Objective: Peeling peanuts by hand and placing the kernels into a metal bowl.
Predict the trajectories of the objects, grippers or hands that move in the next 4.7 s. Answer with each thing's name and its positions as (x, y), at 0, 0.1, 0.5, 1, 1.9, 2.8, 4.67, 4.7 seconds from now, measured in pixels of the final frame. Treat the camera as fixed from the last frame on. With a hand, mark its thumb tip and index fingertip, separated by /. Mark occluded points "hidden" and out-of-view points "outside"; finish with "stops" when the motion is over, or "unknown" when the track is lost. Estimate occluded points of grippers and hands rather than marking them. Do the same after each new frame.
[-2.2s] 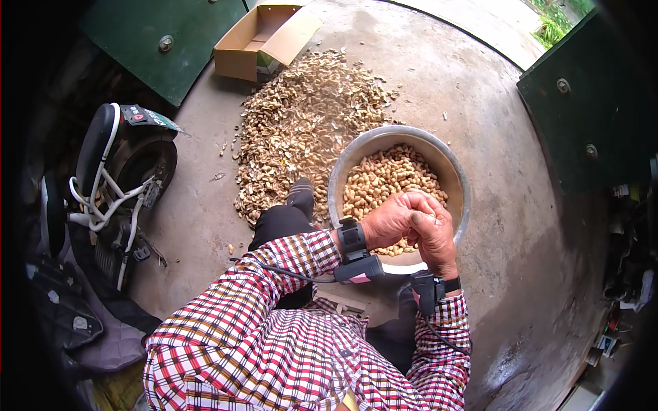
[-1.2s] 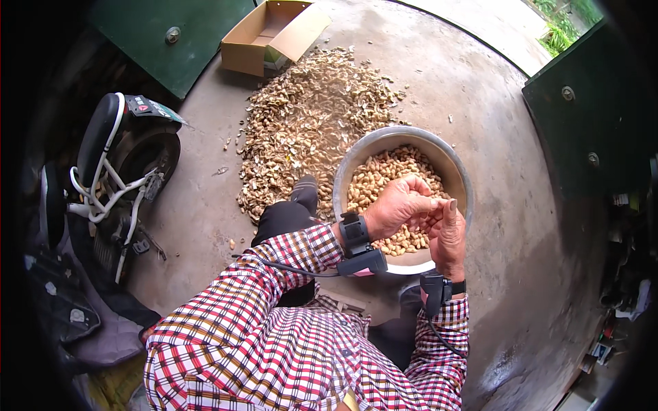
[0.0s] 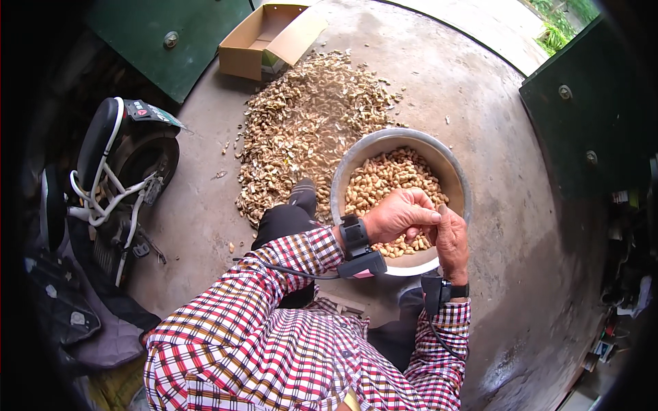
left hand: (437, 213)/(431, 214) (436, 213)/(433, 216) (432, 211)/(432, 218) (430, 206)/(428, 216) (429, 205)/(429, 209) (403, 170)/(425, 190) (394, 173)/(419, 192) (394, 173)/(419, 193)
right hand: (443, 207)/(429, 225) (444, 207)/(431, 225) (443, 210)/(432, 224) (436, 208)/(431, 220) (426, 220)/(434, 218) (445, 209)/(443, 206) (408, 216)/(412, 214) (407, 216)/(411, 215)

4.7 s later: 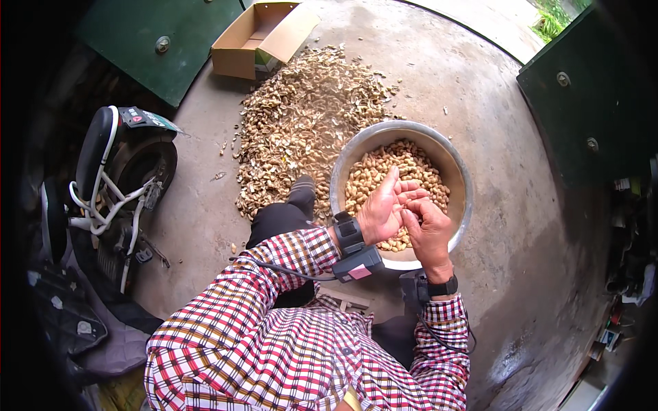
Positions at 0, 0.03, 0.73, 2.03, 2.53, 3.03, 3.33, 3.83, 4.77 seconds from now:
left hand: (391, 166)/(418, 185) (391, 166)/(418, 185) (388, 174)/(403, 195) (368, 146)/(396, 162) (373, 150)/(399, 166) (372, 149)/(398, 166) (374, 147)/(399, 164) (377, 146)/(401, 164) (413, 149)/(435, 160)
right hand: (407, 209)/(410, 208) (406, 210)/(410, 208) (417, 170)/(413, 147) (379, 219)/(399, 218) (382, 214)/(397, 216) (377, 219)/(387, 216) (381, 219)/(389, 215) (381, 214)/(388, 211) (427, 173)/(435, 169)

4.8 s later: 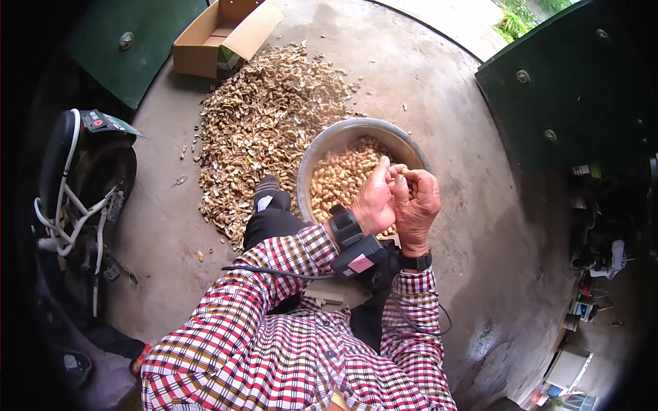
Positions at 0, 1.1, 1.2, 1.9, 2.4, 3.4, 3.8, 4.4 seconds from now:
handful of unshelled peanuts: (401, 183) (413, 205) (413, 206) (410, 209) (403, 211) (393, 214) (393, 212) (400, 205)
peanut pod: hidden (426, 185) (426, 186) (424, 189) (422, 189) (413, 187) (409, 187) (417, 186)
left hand: (384, 155)/(406, 165) (413, 171)/(417, 184) (415, 172)/(418, 186) (420, 186)/(423, 191) (417, 194)/(417, 195) (407, 198)/(407, 200) (406, 195)/(404, 196) (408, 188)/(409, 187)
right hand: (400, 178)/(407, 174) (434, 183)/(432, 180) (434, 183)/(432, 181) (433, 185)/(420, 182) (429, 187)/(424, 192) (414, 187)/(418, 196) (413, 185)/(415, 195) (427, 180)/(418, 193)

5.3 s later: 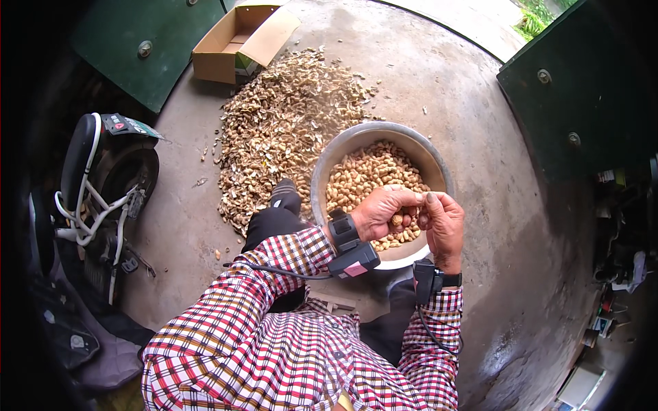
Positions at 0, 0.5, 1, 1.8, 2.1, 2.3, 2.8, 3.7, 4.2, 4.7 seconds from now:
handful of unshelled peanuts: (402, 219) (400, 222) (403, 228) (389, 220) (391, 222) (390, 223) (390, 225) (395, 227) hidden hidden
peanut pod: (425, 196) (422, 201) (432, 212) (419, 203) stops
left hand: (418, 198)/(420, 201) (416, 200)/(415, 210) (426, 208)/(423, 209) (407, 201)/(404, 195) (409, 200)/(407, 197) (410, 204)/(409, 201) (409, 208)/(407, 205) stops
right hand: (432, 195)/(423, 196) (432, 195)/(423, 202) (443, 198)/(436, 206) (442, 194)/(431, 200) (421, 198)/(414, 205) (422, 200)/(415, 209) stops

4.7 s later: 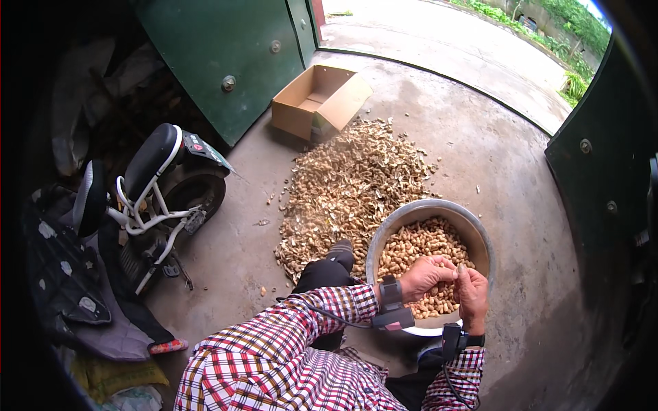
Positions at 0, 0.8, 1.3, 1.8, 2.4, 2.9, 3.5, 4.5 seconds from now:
handful of unshelled peanuts: hidden (435, 283) (430, 283) (411, 274) (401, 294) (382, 296) (401, 272) (413, 283)
peanut pod: (458, 270) (454, 268) (453, 270) (456, 259) (426, 275) hidden hidden hidden
peanut pod: hidden hidden hidden hidden hidden hidden (419, 277) (431, 268)
left hand: (456, 273)/(454, 270) (448, 269)/(448, 267) (444, 268)/(447, 265) (429, 257)/(429, 255) (420, 282)/(423, 271) (399, 278)/(398, 280) (410, 249)/(416, 259) (429, 263)/(427, 267)
right hand: (462, 266)/(457, 279) (460, 266)/(452, 279) (463, 265)/(457, 273) (463, 253)/(455, 261) (428, 277)/(421, 284) (427, 222)/(429, 205) (425, 280)/(423, 269) (430, 273)/(430, 268)

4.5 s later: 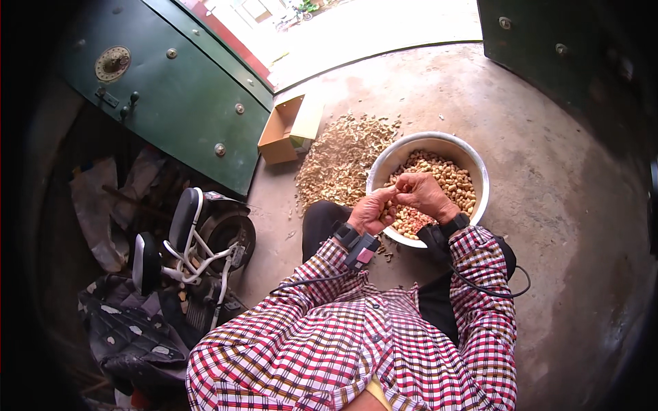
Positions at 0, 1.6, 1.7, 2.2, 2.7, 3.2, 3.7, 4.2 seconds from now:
right hand: (394, 194)/(396, 190) (397, 185)/(405, 191) (396, 185)/(402, 192) (397, 187)/(400, 193) (395, 180)/(400, 188) (398, 179)/(403, 189) (403, 172)/(402, 183) (407, 175)/(403, 181)

